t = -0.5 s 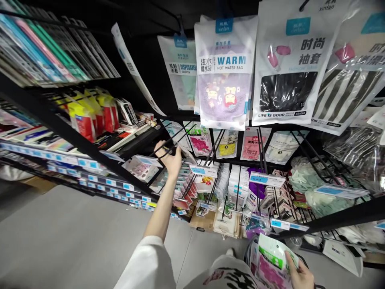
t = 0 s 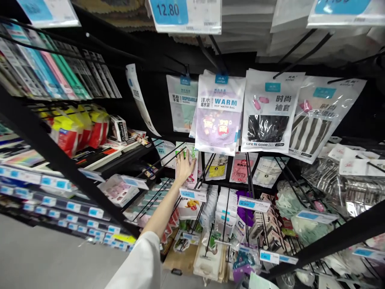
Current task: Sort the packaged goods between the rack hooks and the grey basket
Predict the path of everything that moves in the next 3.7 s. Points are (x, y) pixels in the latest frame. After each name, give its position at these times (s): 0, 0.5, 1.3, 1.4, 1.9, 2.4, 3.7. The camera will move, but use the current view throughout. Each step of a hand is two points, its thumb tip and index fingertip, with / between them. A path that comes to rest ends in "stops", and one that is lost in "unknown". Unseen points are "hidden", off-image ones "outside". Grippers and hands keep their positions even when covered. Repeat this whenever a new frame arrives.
pink Magic gloves packet: outside outside (233, 284) (237, 287) (232, 281) (199, 242) hidden
left hand: (195, 159)/(189, 151) (184, 197)/(186, 194) (227, 270)/(228, 260) (231, 258)/(232, 248) (238, 247)/(237, 243) (192, 210)/(192, 209) unknown

